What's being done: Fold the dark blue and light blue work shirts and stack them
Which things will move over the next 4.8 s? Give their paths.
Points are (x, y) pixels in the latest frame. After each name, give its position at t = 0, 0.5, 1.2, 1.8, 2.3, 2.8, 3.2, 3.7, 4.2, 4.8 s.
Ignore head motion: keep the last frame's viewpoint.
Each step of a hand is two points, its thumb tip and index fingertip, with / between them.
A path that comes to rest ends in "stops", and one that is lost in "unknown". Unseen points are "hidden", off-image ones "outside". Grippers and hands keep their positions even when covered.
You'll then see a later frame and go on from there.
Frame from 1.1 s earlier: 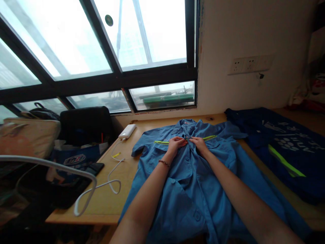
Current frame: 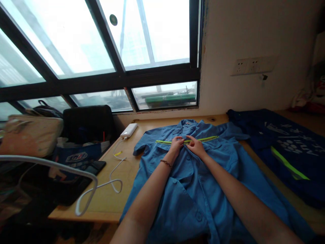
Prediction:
left hand: (185, 140)/(182, 138) (186, 141)/(182, 137) (188, 138)/(185, 131) (187, 151)/(189, 145) (189, 156)/(190, 156) unknown
right hand: (187, 145)/(186, 137) (188, 145)/(187, 138) (191, 157)/(191, 153) (196, 157)/(198, 160) (201, 147)/(194, 147) (195, 149)/(195, 154) (192, 155)/(190, 153) (189, 158)/(188, 151) (191, 153)/(188, 148) (189, 154)/(190, 151)

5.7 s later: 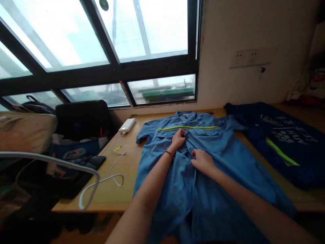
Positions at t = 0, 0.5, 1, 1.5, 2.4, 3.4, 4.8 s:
light blue work shirt: (189, 161) (195, 157) (196, 159) (201, 161) (197, 163) (195, 161) (193, 159)
right hand: (194, 159)/(192, 156) (205, 147)/(194, 141) (206, 148)/(196, 142) (207, 149)/(197, 144) (195, 149)/(195, 155) (193, 153)/(193, 151) (198, 148)/(198, 142)

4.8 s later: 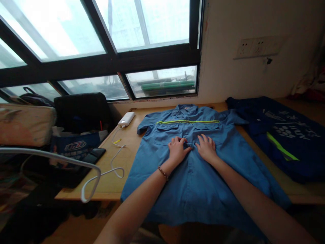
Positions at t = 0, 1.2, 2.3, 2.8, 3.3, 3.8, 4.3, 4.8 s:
light blue work shirt: (192, 152) (191, 140) (192, 140) (194, 138) (191, 137) stops
left hand: (191, 148)/(187, 141) (191, 134)/(188, 126) (191, 135)/(187, 127) (198, 161)/(196, 157) (190, 143)/(188, 142) (193, 145)/(192, 144) (193, 144)/(192, 144) (193, 143)/(189, 142)
right hand: (197, 142)/(197, 136) (186, 154)/(193, 149) unknown

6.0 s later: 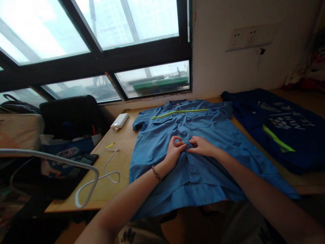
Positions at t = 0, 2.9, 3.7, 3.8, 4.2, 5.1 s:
left hand: (188, 145)/(182, 140) (198, 160)/(194, 160) (191, 146)/(191, 146) stops

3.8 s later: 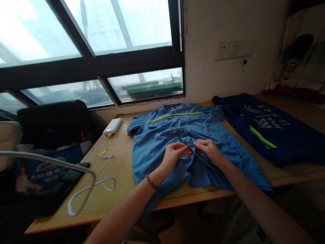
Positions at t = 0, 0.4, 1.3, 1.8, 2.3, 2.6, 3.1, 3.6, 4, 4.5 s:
light blue work shirt: (183, 137) (183, 137) (183, 137) (182, 137) (182, 137) (182, 137) (182, 136) (186, 138) (186, 150) (192, 169)
left hand: (189, 147)/(188, 147) (188, 147)/(187, 147) (188, 147)/(188, 148) (188, 148)/(186, 148) (186, 146)/(186, 147) (186, 146)/(186, 147) (188, 148)/(184, 145) (193, 159)/(189, 150) (150, 224)/(161, 205) outside
right hand: (195, 144)/(197, 151) (195, 144)/(195, 150) (192, 148)/(190, 149) (188, 153)/(189, 149) (188, 151)/(190, 146) (188, 151)/(190, 146) (189, 151)/(189, 143) (198, 170)/(194, 151) (271, 184)/(254, 170) outside/(301, 201)

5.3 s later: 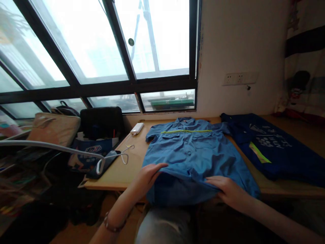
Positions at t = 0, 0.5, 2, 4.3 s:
light blue work shirt: (189, 153) (186, 153) (185, 155) (195, 129)
left hand: (162, 172)/(168, 166) (169, 173)/(173, 165) (149, 127)/(148, 123) (167, 104)/(166, 103)
right hand: (219, 191)/(203, 182) (191, 174)/(188, 162) (198, 134)/(198, 129) (220, 97)/(219, 95)

